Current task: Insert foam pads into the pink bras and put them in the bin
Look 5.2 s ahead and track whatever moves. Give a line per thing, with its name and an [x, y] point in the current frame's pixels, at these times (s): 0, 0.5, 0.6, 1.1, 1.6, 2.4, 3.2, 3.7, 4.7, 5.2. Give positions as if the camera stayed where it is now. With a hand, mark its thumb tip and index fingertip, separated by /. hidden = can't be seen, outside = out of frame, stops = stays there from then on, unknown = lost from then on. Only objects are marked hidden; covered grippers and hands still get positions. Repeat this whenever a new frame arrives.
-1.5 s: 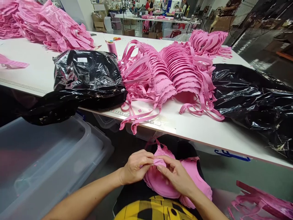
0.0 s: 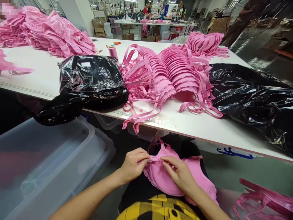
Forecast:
pink lace-trimmed bra: [178, 178] [177, 174] [177, 173] [174, 175] [174, 175] [176, 172] [174, 172] [173, 171] [180, 173] [177, 170]
left hand: [149, 159]/[152, 160] [150, 154]/[155, 156] [149, 153]/[154, 155] [150, 159]/[155, 164] [154, 170]/[156, 174] [157, 167]/[157, 170] [152, 164]/[155, 167] [149, 158]/[155, 161] [159, 183]/[158, 185] [157, 186]/[159, 191]
right hand: [163, 163]/[158, 160] [162, 163]/[158, 162] [159, 162]/[156, 163] [164, 166]/[160, 169] [165, 163]/[164, 160] [161, 169]/[158, 172] [159, 166]/[157, 168] [158, 160]/[156, 161] [165, 181]/[162, 185] [164, 188]/[161, 192]

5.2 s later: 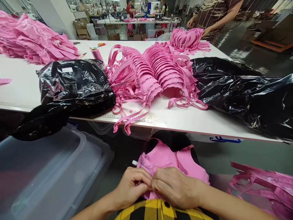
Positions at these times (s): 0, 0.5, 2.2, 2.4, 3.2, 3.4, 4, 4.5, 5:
pink lace-trimmed bra: [170, 166] [172, 166] [172, 170] [169, 164] [165, 168] [169, 171] [168, 174] [171, 176] [172, 178]
left hand: [153, 184]/[155, 190] [161, 186]/[156, 186] [155, 175]/[155, 167] [151, 169]/[150, 160] [150, 176]/[152, 161] [150, 179]/[150, 157] [156, 193]/[160, 164] [158, 186]/[157, 177] [156, 189]/[152, 186]
right hand: [158, 186]/[157, 190] [159, 188]/[160, 193] [148, 159]/[147, 164] [154, 169]/[153, 172] [163, 173]/[156, 167] [164, 159]/[160, 146] [163, 169]/[173, 173] [166, 169]/[170, 173] [166, 175]/[167, 176]

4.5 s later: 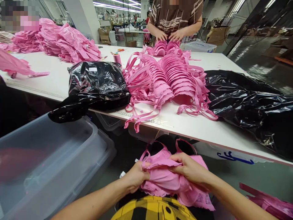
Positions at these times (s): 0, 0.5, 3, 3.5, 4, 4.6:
pink lace-trimmed bra: [173, 177] [177, 178] [167, 168] stops
pink oval foam pad: hidden hidden hidden hidden [147, 157] [183, 177]
left hand: [160, 183]/[159, 175] [157, 186]/[154, 182] unknown

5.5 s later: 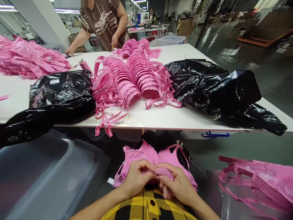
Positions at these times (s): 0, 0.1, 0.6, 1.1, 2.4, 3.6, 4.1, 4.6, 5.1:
pink lace-trimmed bra: [157, 162] [157, 162] [157, 162] [157, 162] [155, 166] [157, 172] [158, 170] [159, 170] [157, 168]
pink oval foam pad: [163, 173] [165, 172] [168, 182] [176, 192] [186, 173] hidden hidden hidden hidden
left hand: [158, 172]/[157, 172] [160, 174]/[159, 175] [159, 181]/[164, 183] [171, 189]/[171, 192] [178, 173]/[180, 177] [184, 167]/[180, 170] [181, 164]/[175, 168] [181, 161]/[176, 169] [183, 161]/[179, 170]
right hand: [157, 176]/[153, 168] [160, 175]/[154, 167] [164, 189]/[159, 177] [173, 191]/[169, 195] [200, 178]/[189, 174] [188, 180]/[184, 183] [184, 175]/[178, 174] [185, 176]/[181, 178] [184, 175]/[183, 178]

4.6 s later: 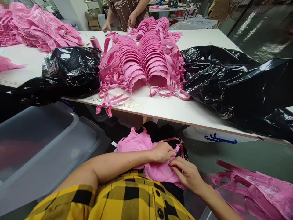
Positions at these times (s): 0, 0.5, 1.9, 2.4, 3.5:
pink lace-trimmed bra: [151, 158] [150, 155] [150, 156] [148, 154] [160, 157]
left hand: [174, 153]/[167, 159] [176, 154]/[170, 161] [175, 153]/[165, 155] [175, 151]/[166, 154] [160, 161]/[162, 150]
right hand: [174, 167]/[170, 168] [173, 166]/[172, 169] [175, 166]/[171, 169] [172, 163]/[171, 168] [182, 160]/[181, 162]

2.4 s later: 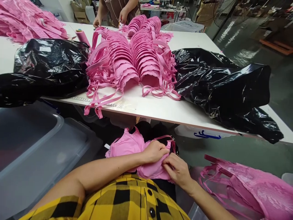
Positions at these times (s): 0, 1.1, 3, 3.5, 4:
pink lace-trimmed bra: [142, 155] [154, 157] [152, 160] stops
left hand: [169, 150]/[160, 154] [154, 161]/[156, 150] [154, 155]/[155, 157] [159, 155]/[157, 157] [161, 159]/[164, 157]
right hand: [167, 162]/[166, 167] [176, 159]/[175, 160] unknown

